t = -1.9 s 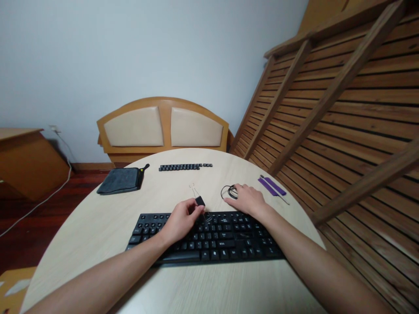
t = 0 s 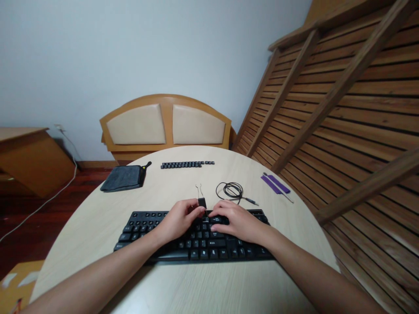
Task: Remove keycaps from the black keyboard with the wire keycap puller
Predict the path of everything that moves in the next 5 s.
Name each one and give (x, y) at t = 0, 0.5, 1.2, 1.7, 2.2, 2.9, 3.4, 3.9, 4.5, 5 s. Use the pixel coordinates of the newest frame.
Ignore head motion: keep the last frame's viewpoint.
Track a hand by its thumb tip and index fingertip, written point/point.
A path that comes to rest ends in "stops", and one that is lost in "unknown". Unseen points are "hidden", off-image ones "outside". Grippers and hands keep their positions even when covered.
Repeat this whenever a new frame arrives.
wire keycap puller: (202, 203) (206, 213) (203, 204) (200, 202) (199, 200) (201, 202) stops
black keycap: hidden hidden hidden hidden (206, 214) (206, 217) (212, 189) (207, 163) (203, 165) (203, 165)
left hand: (205, 208)/(203, 218) (207, 217)/(202, 224) (205, 210)/(202, 219) (205, 207)/(203, 215) (204, 205)/(203, 213) (205, 209)/(202, 217) stops
right hand: (212, 229)/(208, 219) (210, 226)/(209, 219) (207, 221)/(208, 219) (206, 222)/(207, 218) (209, 218)/(206, 209) (207, 221)/(205, 217) (213, 192)/(212, 188) (210, 166)/(208, 163) (207, 166)/(204, 164) (206, 166)/(203, 164)

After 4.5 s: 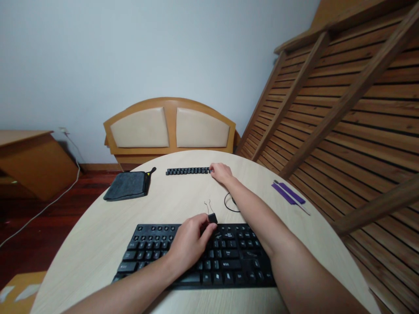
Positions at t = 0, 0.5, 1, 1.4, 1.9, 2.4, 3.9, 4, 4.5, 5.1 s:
black keycap: hidden hidden hidden hidden hidden hidden (223, 171) (220, 171) (215, 171) (214, 171)
left hand: (215, 224)/(212, 233) (215, 224)/(212, 233) (215, 223)/(212, 233) (217, 221)/(215, 230) (221, 225)/(218, 229) (224, 230)/(223, 222) (220, 223)/(221, 219) (220, 223)/(221, 220) (220, 224)/(219, 232) (220, 224)/(218, 232)
right hand: (214, 172)/(211, 170) (213, 173)/(210, 170) (216, 170)/(214, 167) (226, 212)/(224, 212) (231, 249)/(226, 235) (228, 240)/(224, 235) (223, 172)/(221, 171) (221, 172)/(219, 171) (216, 171)/(216, 170) (215, 172)/(214, 170)

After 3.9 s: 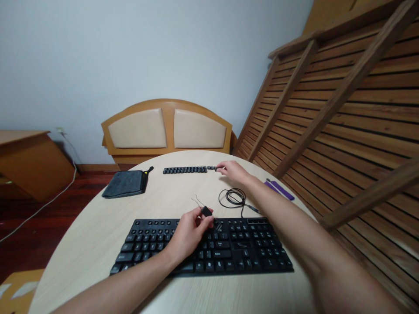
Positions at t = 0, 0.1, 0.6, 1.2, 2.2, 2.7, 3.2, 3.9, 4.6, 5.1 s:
black keyboard: (202, 246) (202, 246) (202, 246) (202, 246) (199, 246) (180, 246) stops
left hand: (213, 216)/(214, 214) (213, 216)/(214, 215) (213, 218)/(212, 225) (213, 218)/(211, 226) (215, 220)/(213, 227) (209, 209)/(207, 215) (207, 215)/(205, 223) (208, 214)/(207, 223) (207, 217)/(208, 221) (208, 214)/(205, 215)
right hand: (218, 170)/(216, 170) (216, 170)/(214, 169) (212, 170)/(211, 170) (210, 171)/(210, 169) (242, 246)/(232, 221) (217, 243)/(215, 223) (215, 235)/(213, 226) (217, 229)/(214, 227) (214, 230)/(212, 228) (213, 231)/(210, 232)

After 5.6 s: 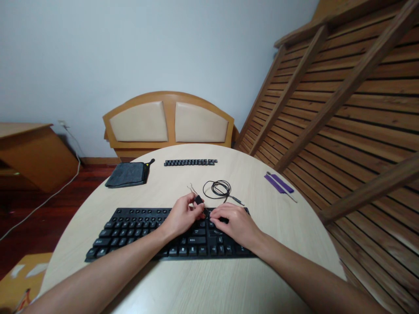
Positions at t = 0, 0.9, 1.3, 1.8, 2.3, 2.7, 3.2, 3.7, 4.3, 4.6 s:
wire keycap puller: (199, 200) (201, 200) (208, 210) (202, 199) stops
black keycap: hidden hidden hidden (209, 211) (209, 212) (216, 198) (225, 183) (221, 165) (216, 163) (216, 163)
left hand: (207, 204)/(202, 206) (208, 205)/(209, 209) (210, 213)/(209, 219) (210, 204)/(207, 209) (209, 205)/(207, 210) (211, 207)/(210, 211) (208, 205)/(206, 209) (207, 206)/(205, 211) stops
right hand: (213, 219)/(210, 221) (218, 213)/(213, 213) (217, 217)/(212, 215) (212, 218)/(210, 210) (211, 220)/(206, 216) (212, 216)/(206, 215) (225, 187)/(222, 182) (222, 168)/(220, 165) (219, 165)/(216, 162) (218, 165)/(215, 162)

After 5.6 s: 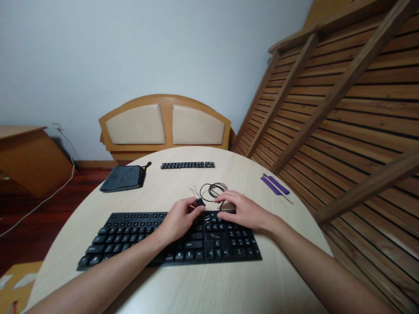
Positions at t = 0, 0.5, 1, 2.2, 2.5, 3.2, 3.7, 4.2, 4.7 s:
wire keycap puller: (200, 202) (199, 203) (201, 209) (198, 204) (197, 204) (191, 198) (198, 203) stops
black keycap: hidden hidden hidden hidden hidden (208, 217) (223, 181) (220, 168) (217, 166)
right hand: (220, 214)/(215, 202) (211, 236)/(207, 215) (211, 232)/(207, 217) (210, 223)/(207, 221) (208, 224)/(205, 220) (209, 224)/(206, 220) (225, 182)/(223, 181) (220, 168)/(220, 168) (218, 167)/(217, 165)

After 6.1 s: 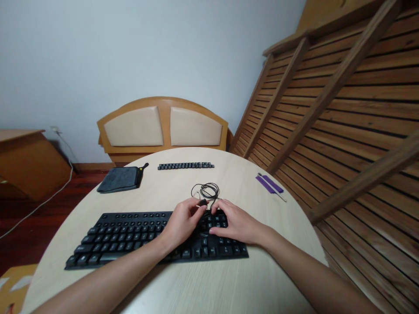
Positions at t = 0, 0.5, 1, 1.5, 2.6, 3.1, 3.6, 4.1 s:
wire keycap puller: (203, 203) (199, 201) (197, 201) (196, 198) (199, 201) (200, 201) (200, 202) (205, 204)
black keycap: hidden hidden (205, 215) (214, 201) (216, 164) stops
left hand: (207, 205)/(210, 210) (206, 204)/(207, 201) (206, 203)/(206, 202) (204, 200)/(205, 198) (206, 202)/(208, 204) (206, 203)/(208, 204) (206, 204)/(209, 205) (209, 207)/(213, 204)
right hand: (213, 231)/(214, 216) (210, 221)/(206, 218) (209, 221)/(206, 218) (216, 202)/(214, 199) (218, 167)/(217, 165) (217, 167)/(216, 165) (220, 171)/(219, 165) (223, 237)/(214, 198)

